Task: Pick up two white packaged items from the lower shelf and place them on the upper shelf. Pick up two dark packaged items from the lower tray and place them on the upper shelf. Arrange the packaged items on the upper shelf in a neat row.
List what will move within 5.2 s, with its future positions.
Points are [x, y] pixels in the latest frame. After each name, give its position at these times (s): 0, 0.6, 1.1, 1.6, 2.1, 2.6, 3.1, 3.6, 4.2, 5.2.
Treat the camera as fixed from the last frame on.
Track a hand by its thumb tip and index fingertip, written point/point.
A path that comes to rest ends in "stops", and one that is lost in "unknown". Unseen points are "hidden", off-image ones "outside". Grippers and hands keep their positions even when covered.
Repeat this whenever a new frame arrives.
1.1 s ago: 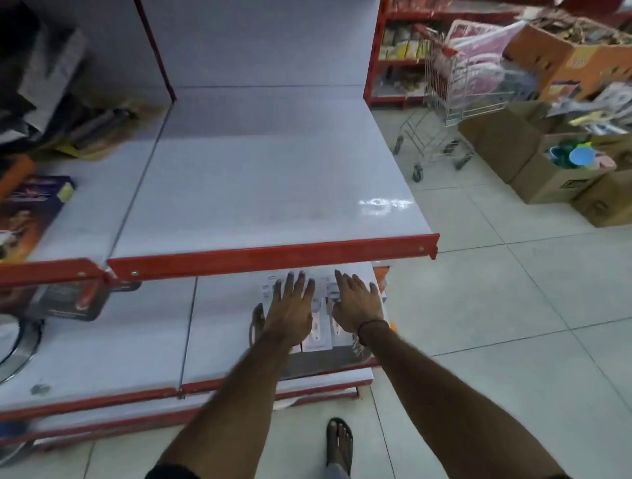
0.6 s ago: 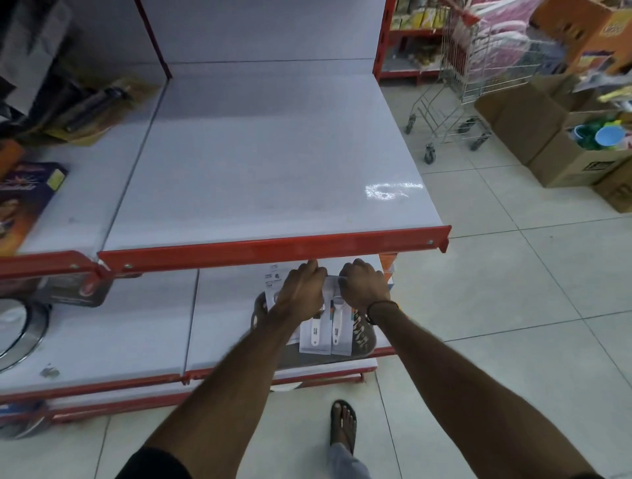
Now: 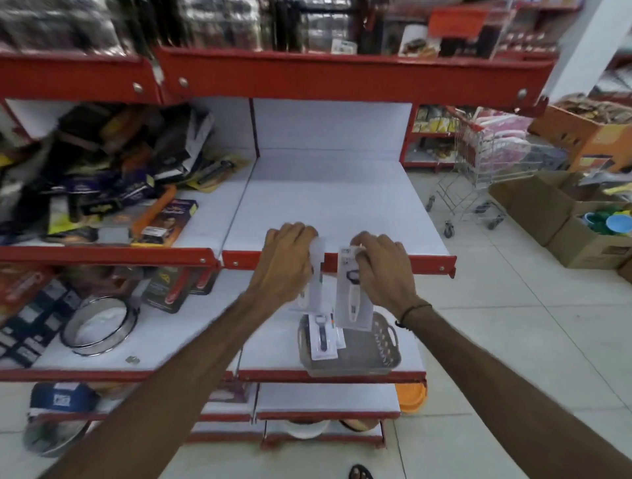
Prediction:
packaged white-handled bottle opener: [310, 281] [274, 218] [281, 231] [281, 231] [281, 231] [281, 231] [281, 231] [281, 231] [281, 231] [276, 224]
packaged white-handled bottle opener: [354, 290] [316, 214] [309, 235] stops
packaged dark-handled bottle opener: [322, 335] [322, 335] [322, 335] [322, 335] [322, 335] [325, 335] [334, 311] [347, 210] [344, 240] [344, 240]
packaged dark-handled bottle opener: [338, 332] [338, 332] [338, 332] [338, 332] [338, 332] [341, 332] [364, 309] [403, 208] [382, 218] [382, 218]
left hand: [298, 253]/[309, 232] [270, 189]/[280, 183] [270, 210]/[274, 186] [312, 315]/[316, 307] [322, 332]/[316, 306] [320, 312]/[322, 300] [329, 278]/[337, 270] [341, 166]/[351, 161] [309, 211]/[308, 189] [274, 254]/[282, 222]
right hand: [360, 246]/[353, 242] [322, 180]/[315, 181] [319, 198]/[314, 187] [336, 308]/[334, 308] [336, 308]/[330, 283] [339, 298]/[334, 292] [368, 281]/[364, 276] [418, 167]/[412, 160] [363, 207]/[365, 189] [305, 254]/[304, 229]

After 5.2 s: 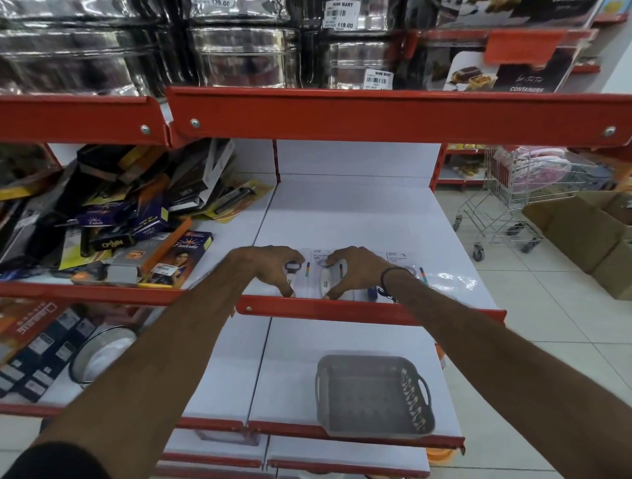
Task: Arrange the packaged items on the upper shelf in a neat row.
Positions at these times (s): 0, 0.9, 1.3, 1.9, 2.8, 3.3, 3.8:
packaged white-handled bottle opener: [293, 274] [298, 279] [328, 262] stops
packaged dark-handled bottle opener: [369, 288] [370, 277] [369, 278] [362, 278] stops
packaged dark-handled bottle opener: [406, 274] [406, 274] [406, 274] [406, 274] [427, 278] [419, 277] [414, 277]
left hand: [291, 295]/[301, 257] [304, 291]/[312, 256] [324, 295]/[333, 258] [341, 289]/[337, 253] [352, 293]/[344, 262] [365, 296]/[359, 258] [364, 298]/[358, 260]
right hand: [325, 299]/[325, 266] [358, 293]/[358, 249] [376, 298]/[368, 263] [366, 297]/[359, 264] [412, 298]/[409, 264] [400, 298]/[399, 265] [395, 296]/[395, 265]

